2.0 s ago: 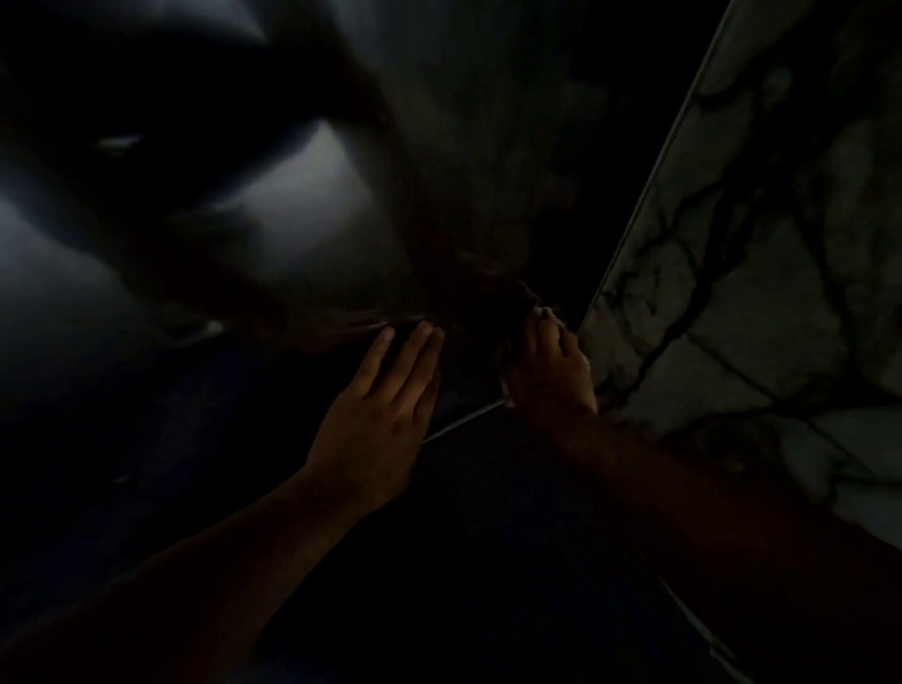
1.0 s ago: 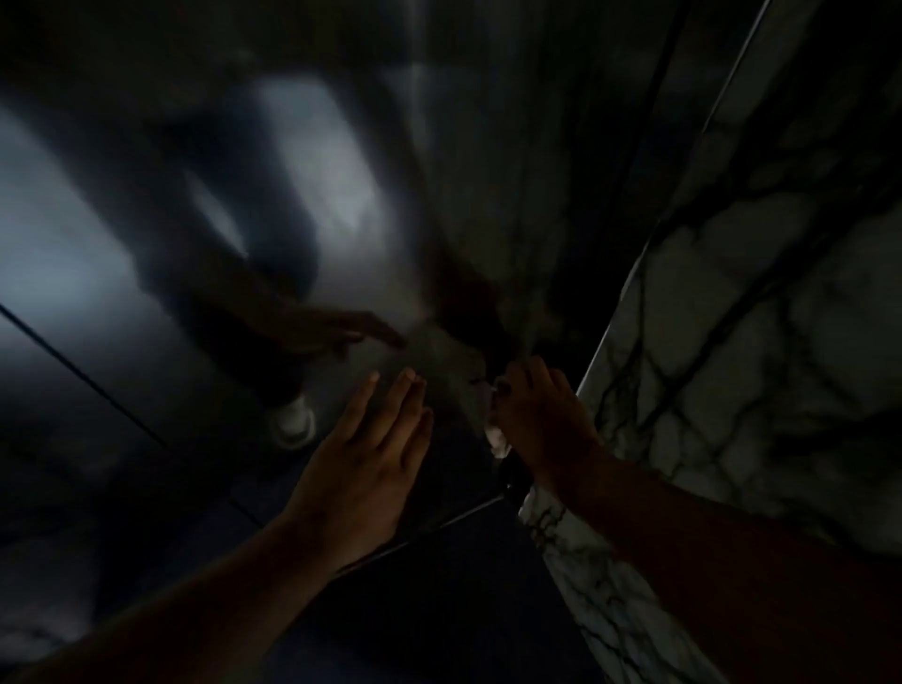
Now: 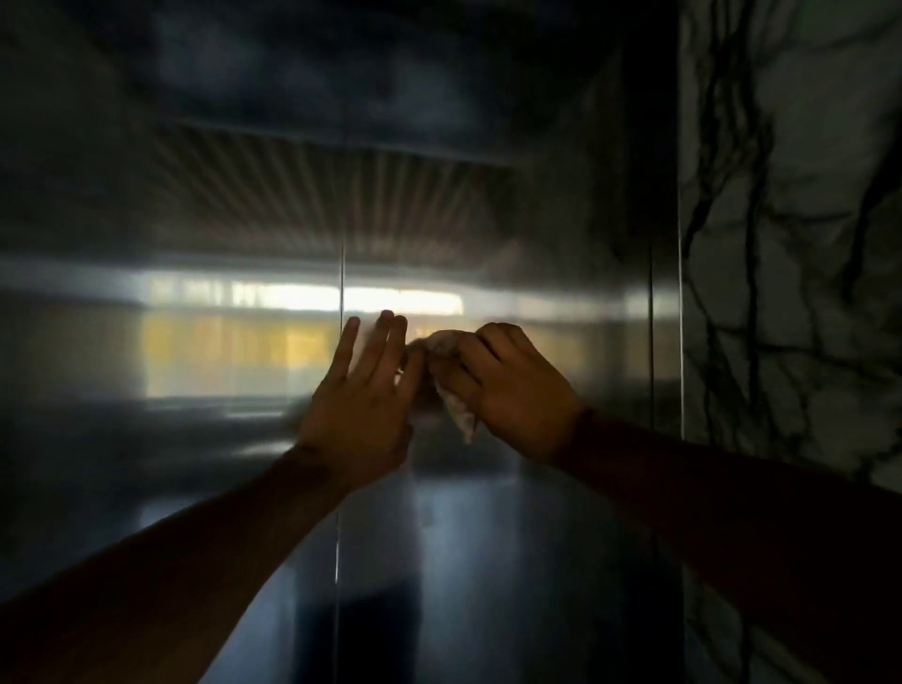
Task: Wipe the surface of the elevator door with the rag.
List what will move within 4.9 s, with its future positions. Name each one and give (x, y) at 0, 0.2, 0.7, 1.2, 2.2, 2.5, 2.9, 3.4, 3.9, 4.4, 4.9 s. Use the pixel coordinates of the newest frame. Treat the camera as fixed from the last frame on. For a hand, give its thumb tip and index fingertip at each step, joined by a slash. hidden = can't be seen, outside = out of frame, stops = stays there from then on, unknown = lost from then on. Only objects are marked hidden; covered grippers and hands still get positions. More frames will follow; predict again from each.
off-white rag with a red tag: (451, 384) (389, 259) (266, 60) outside outside outside outside outside outside outside outside
left hand: (402, 420)/(409, 339) (343, 307)/(340, 220) (246, 113)/(212, 31) (208, 61)/outside outside outside outside outside outside outside outside
right hand: (462, 368)/(441, 345) (403, 257)/(379, 222) (283, 47)/(263, 18) outside outside outside outside outside outside outside outside

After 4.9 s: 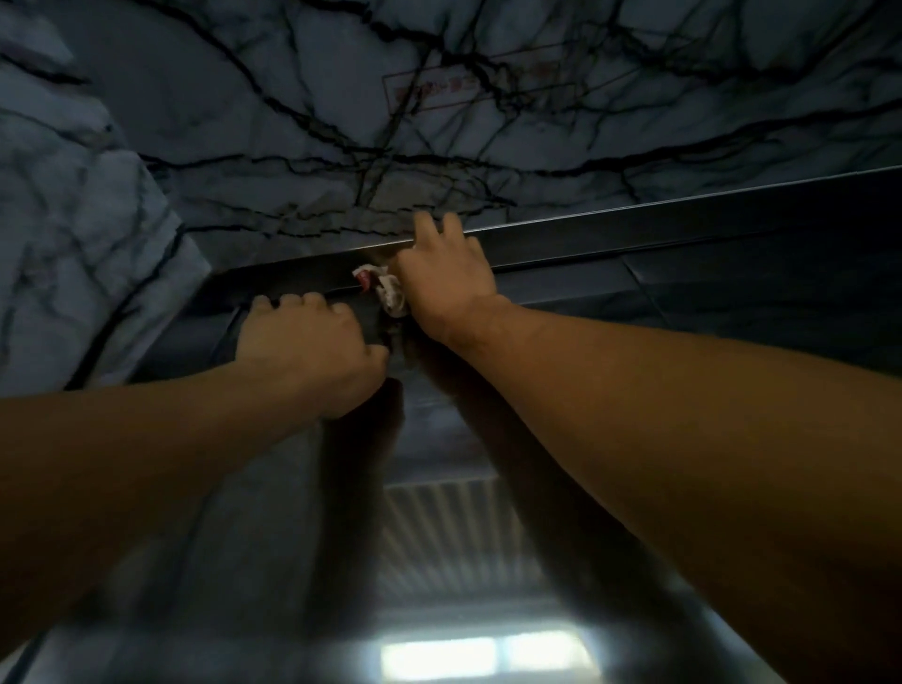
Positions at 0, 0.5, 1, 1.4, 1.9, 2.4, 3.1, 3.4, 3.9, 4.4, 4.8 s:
off-white rag with a red tag: (385, 288) (417, 285) (477, 275) (525, 270) (599, 256) (664, 245) (765, 234) (820, 225) outside outside outside
left hand: (380, 345)/(329, 327) (412, 347)/(367, 342) (526, 313)/(474, 301) (558, 308)/(504, 311) (668, 288)/(605, 304) (738, 285)/(670, 273) (797, 281)/(718, 281) (830, 273)/(747, 276) outside/(838, 266) outside/(838, 261) outside/(849, 272)
right hand: (415, 281)/(409, 264) (444, 277)/(438, 262) (502, 269)/(492, 252) (549, 265)/(536, 248) (625, 253)/(607, 232) (689, 241)/(669, 222) (798, 241)/(772, 215) (862, 234)/(830, 207) outside outside outside

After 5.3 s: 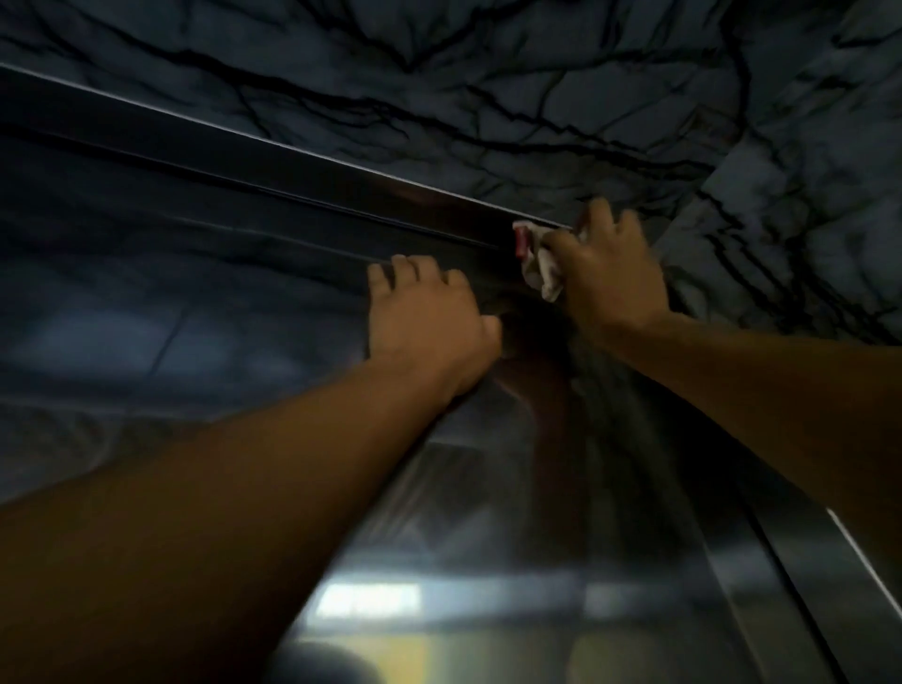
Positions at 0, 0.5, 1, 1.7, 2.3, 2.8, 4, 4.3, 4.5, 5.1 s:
off-white rag with a red tag: (541, 260) (295, 203) (235, 172) (205, 191) (172, 199) (146, 234) outside outside outside hidden
left hand: (482, 317)/(439, 285) (236, 269)/(212, 249) (137, 219)/(115, 203) (138, 256)/(123, 231) (102, 277)/(104, 245) (22, 334)/(13, 315) outside outside outside unknown
right hand: (564, 282)/(564, 246) (317, 218)/(315, 184) (245, 186)/(265, 151) (201, 211)/(239, 185) (172, 234)/(210, 199) (140, 286)/(184, 239) outside/(29, 449) outside outside unknown

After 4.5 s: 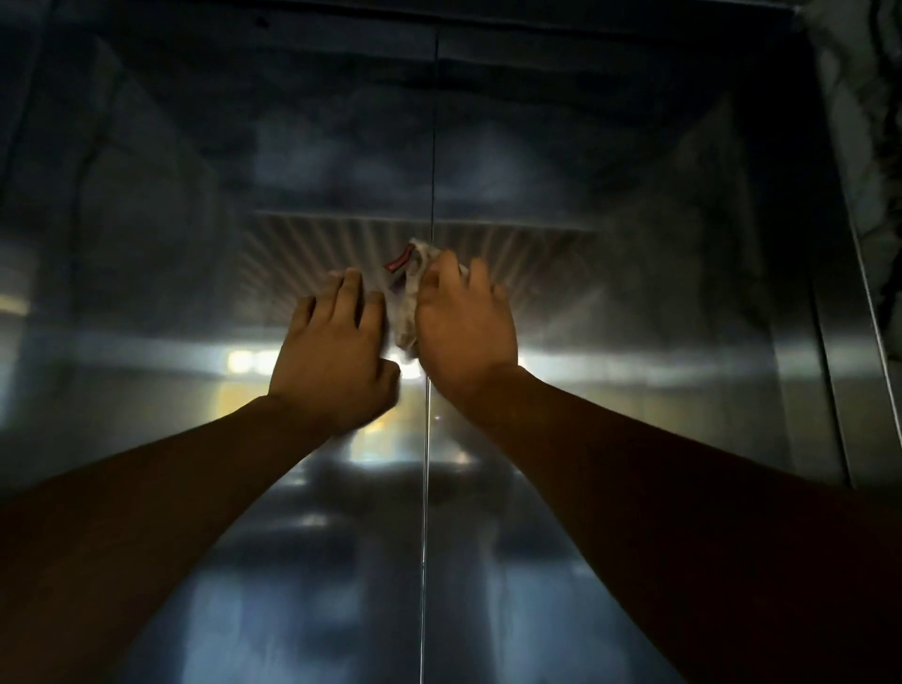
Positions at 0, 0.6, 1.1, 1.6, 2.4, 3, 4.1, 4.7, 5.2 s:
off-white rag with a red tag: (413, 292) (411, 379) (411, 415) (411, 468) (410, 662) outside outside outside outside
left hand: (393, 362)/(373, 294) (386, 443)/(368, 366) (399, 476)/(376, 394) (398, 531)/(376, 448) outside/(369, 632) outside outside outside outside
right hand: (430, 310)/(430, 274) (414, 420)/(422, 360) (415, 442)/(427, 383) (420, 486)/(429, 442) outside/(430, 634) outside outside outside outside

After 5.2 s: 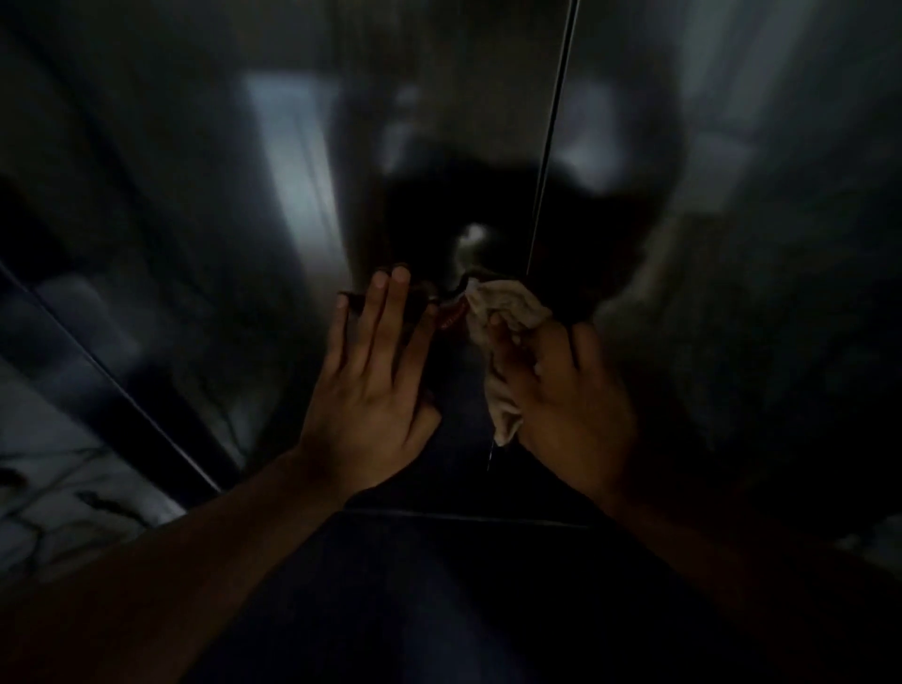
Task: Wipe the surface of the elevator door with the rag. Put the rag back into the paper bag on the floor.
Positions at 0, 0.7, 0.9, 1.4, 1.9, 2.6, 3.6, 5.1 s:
off-white rag with a red tag: (502, 343) (485, 507) (495, 510) (627, 422) hidden hidden hidden hidden
left hand: (423, 389)/(424, 307) (428, 550)/(439, 476) (432, 552)/(438, 490) (528, 490)/(528, 398) unknown
right hand: (522, 377)/(504, 310) (488, 524)/(483, 485) (502, 513)/(495, 483) (643, 399)/(599, 365) unknown

